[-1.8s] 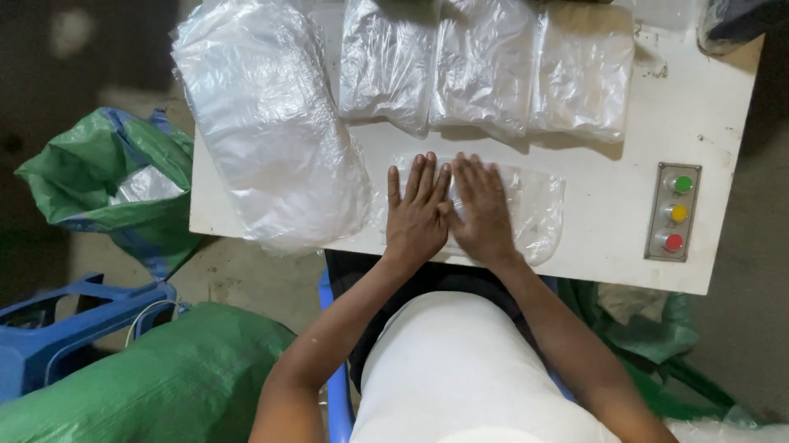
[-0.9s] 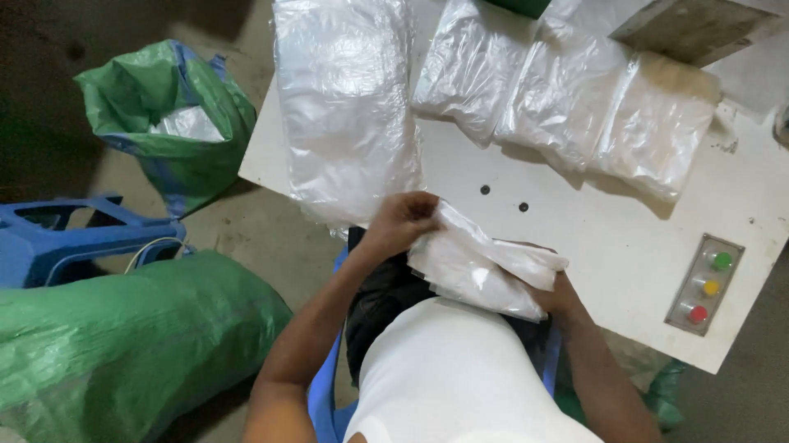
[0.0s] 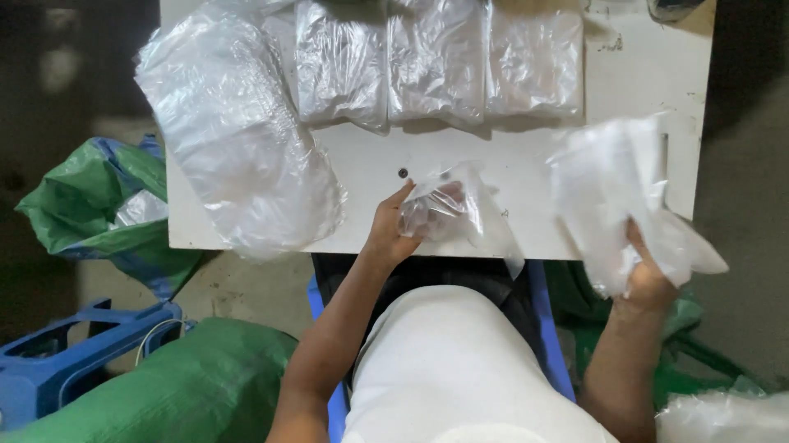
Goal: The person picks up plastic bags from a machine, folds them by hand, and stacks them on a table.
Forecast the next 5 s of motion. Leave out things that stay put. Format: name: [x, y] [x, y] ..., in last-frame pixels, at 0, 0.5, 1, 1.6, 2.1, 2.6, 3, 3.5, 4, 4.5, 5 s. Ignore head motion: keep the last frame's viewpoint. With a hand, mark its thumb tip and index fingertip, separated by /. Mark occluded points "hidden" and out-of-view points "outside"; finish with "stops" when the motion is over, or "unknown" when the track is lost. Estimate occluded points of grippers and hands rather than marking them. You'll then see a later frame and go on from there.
folded bundle of plastic bags: [620, 203] [517, 217] [444, 220] [461, 184] [444, 174] [491, 203] [468, 190] [460, 225] [465, 250] [459, 253] [395, 167]
single clear plastic bag: [459, 212] [413, 210] [391, 208] [452, 171] [459, 184] [497, 203] [476, 191] [461, 219] [465, 250] [459, 253] [395, 167]
left hand: [406, 177]/[447, 183] [380, 204]/[383, 209] [395, 208]/[386, 181] [450, 221]/[448, 223] [534, 287]/[537, 282] [439, 219]/[441, 187] [447, 202]/[452, 167] [453, 205]/[449, 174] [468, 220]/[462, 202] [448, 229]/[439, 228] [411, 200]/[409, 189]
right hand: [632, 218]/[653, 203] [523, 223]/[533, 192] [457, 233]/[452, 208] [469, 210]/[477, 194] [483, 173]/[485, 162] [457, 182]/[461, 150] [451, 187]/[480, 143] [471, 197]/[477, 179] [469, 214]/[479, 203] [486, 217]/[492, 224] outside

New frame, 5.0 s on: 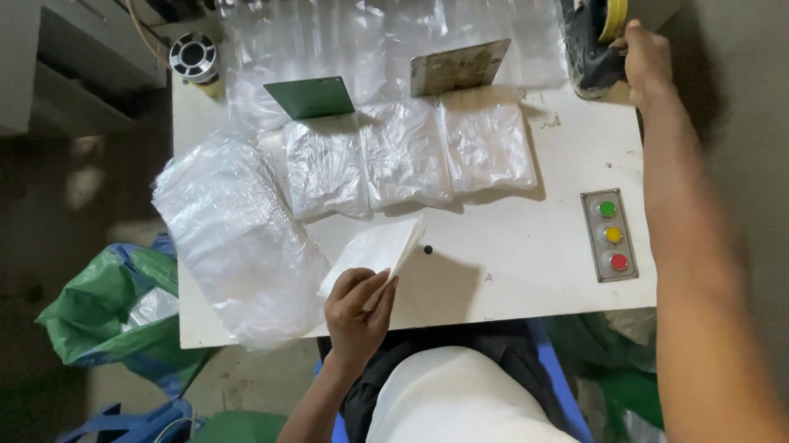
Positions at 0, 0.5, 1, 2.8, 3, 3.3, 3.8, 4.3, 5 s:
folded bundle of plastic bags: [374, 255] [393, 250] [428, 262] hidden hidden hidden hidden hidden hidden
single clear plastic bag: [374, 255] [393, 250] [428, 262] hidden hidden hidden hidden hidden hidden
bundle of translucent plastic bags: hidden hidden hidden [301, 50] [301, 50] [301, 50] [301, 50] [301, 50] [161, 75]
bundle of translucent plastic bags: hidden hidden hidden [470, 23] [470, 23] [470, 23] [470, 23] [470, 23] [573, 106]
left hand: [392, 281]/[387, 273] [427, 269]/[427, 265] [438, 285]/[438, 285] [415, 272]/[406, 290] [416, 272]/[407, 290] [390, 261]/[388, 282] [225, 115]/[244, 121] [223, 67]/[256, 117] [223, 136]/[166, 128]
right hand: [634, 25]/[618, 43] [566, 135]/[565, 141] [441, 273]/[448, 290] [465, 259]/[470, 267] [524, 258]/[527, 263] unknown

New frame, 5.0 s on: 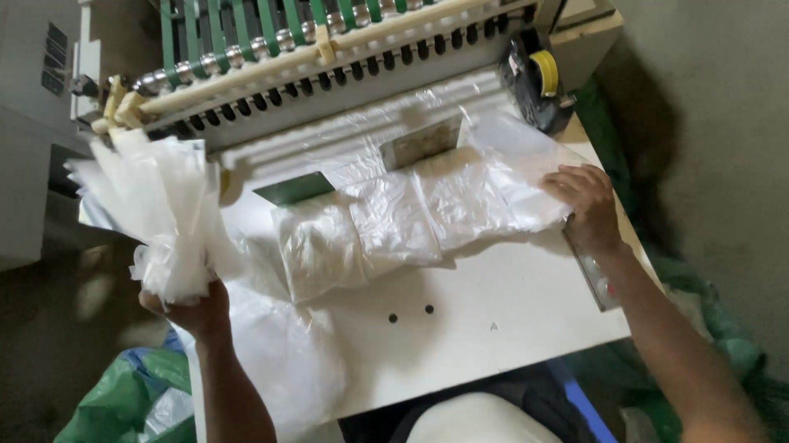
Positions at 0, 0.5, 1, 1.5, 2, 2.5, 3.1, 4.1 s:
bundle of translucent plastic bags: [160, 215] [417, 355] [423, 339] [406, 352] [412, 361] [442, 351] [530, 319] [440, 362]
bundle of translucent plastic bags: [524, 166] [540, 231] stops
single clear plastic bag: hidden hidden hidden hidden hidden hidden [415, 334] [380, 346]
left hand: [220, 245]/[168, 250] [364, 302]/[373, 287] [405, 364]/[404, 357] [371, 323]/[356, 311] [402, 348]/[392, 335] [273, 373]/[269, 380] [377, 320]/[413, 314] [388, 348]/[385, 359]
right hand: [559, 194]/[539, 184] [445, 304]/[430, 295] [487, 364]/[473, 342] [432, 383]/[409, 337] [424, 379]/[421, 348] [457, 349]/[462, 340] [536, 322]/[531, 303] [450, 355]/[441, 334]

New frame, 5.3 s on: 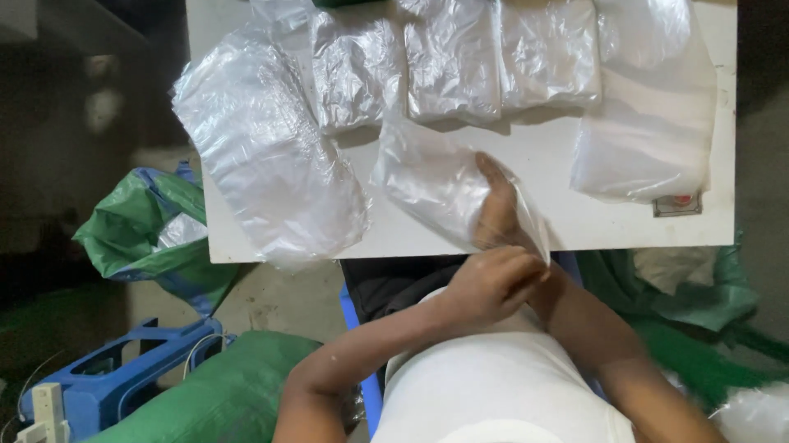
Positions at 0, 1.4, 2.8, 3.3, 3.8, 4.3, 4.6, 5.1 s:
bundle of translucent plastic bags: [441, 182] [448, 199] [425, 200] [425, 200] [425, 200] hidden hidden hidden
bundle of translucent plastic bags: [644, 108] [661, 100] [483, 329] [456, 282] [429, 215] [441, 202] [440, 199] [451, 224]
single clear plastic bag: [454, 187] [470, 198] [448, 197] [448, 197] [448, 197] [448, 197] hidden hidden
left hand: [539, 277]/[543, 266] [402, 220]/[394, 199] [420, 288]/[425, 297] [417, 226]/[479, 255] [416, 226]/[394, 205] [440, 217]/[436, 181] [444, 209]/[397, 172] [436, 235]/[402, 194]
right hand: [480, 159]/[475, 157] [702, 57]/[714, 52] [489, 318]/[437, 312] [486, 285]/[477, 268] [464, 221]/[475, 190] [399, 234]/[403, 181] [484, 205]/[519, 174] [489, 226]/[485, 207]

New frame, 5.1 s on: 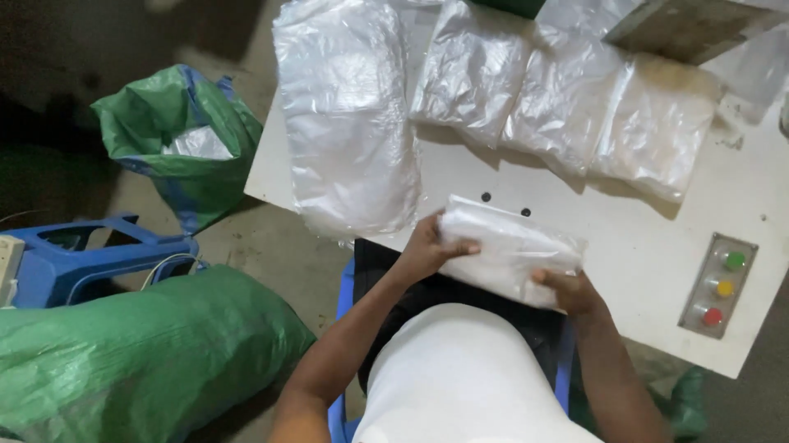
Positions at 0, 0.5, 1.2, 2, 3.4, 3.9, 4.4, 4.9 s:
bundle of translucent plastic bags: [508, 250] [516, 253] [593, 273] [515, 256] [537, 232] [535, 227] [514, 251] [508, 274]
single clear plastic bag: hidden hidden [542, 222] [464, 220] [546, 234] [544, 229] [518, 243] [508, 274]
left hand: [482, 251]/[463, 199] [347, 151]/[340, 159] [455, 203]/[492, 212] [494, 219]/[488, 192] [550, 300]/[551, 254] [520, 229]/[540, 201] [517, 234]/[527, 202] [522, 242]/[509, 230]
right hand: [526, 262]/[528, 243] [536, 270]/[539, 253] [612, 303]/[619, 284] [551, 272]/[558, 247] [636, 220]/[633, 208] [515, 222]/[561, 183] [538, 232]/[554, 207] [530, 247]/[547, 241]

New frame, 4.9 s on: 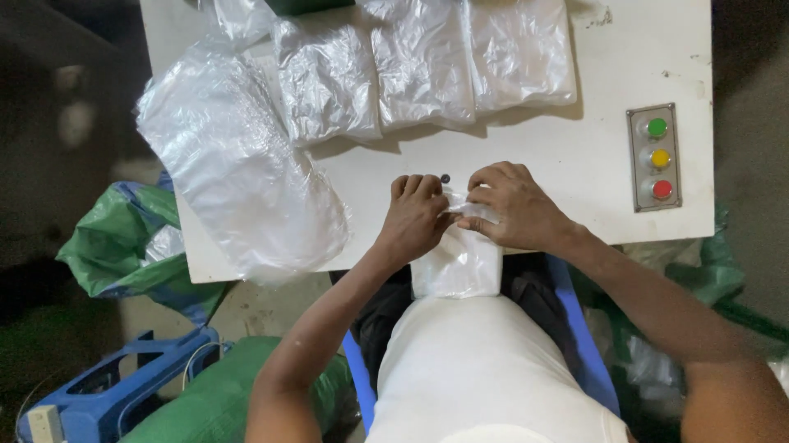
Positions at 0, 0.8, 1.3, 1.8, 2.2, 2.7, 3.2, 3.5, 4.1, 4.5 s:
bundle of translucent plastic bags: [459, 252] [384, 207] [404, 194] [452, 209] [511, 142] [512, 41] [519, 45] stops
single clear plastic bag: [459, 252] [384, 207] [404, 194] [452, 209] [511, 142] [512, 41] [519, 45] stops
left hand: [456, 218]/[439, 212] [397, 227]/[387, 222] [441, 209]/[435, 205] [477, 212]/[475, 214] [461, 255]/[443, 218] [428, 220]/[422, 210] [222, 81]/[233, 75] [176, 3]/[239, 45] outside/[240, 27] outside
right hand: [458, 222]/[475, 207] outside [636, 18]/[638, 23] [476, 200]/[483, 217] [524, 155]/[533, 120] [476, 49]/outside [657, 11]/[639, 14] [634, 41]/[617, 48] outside outside

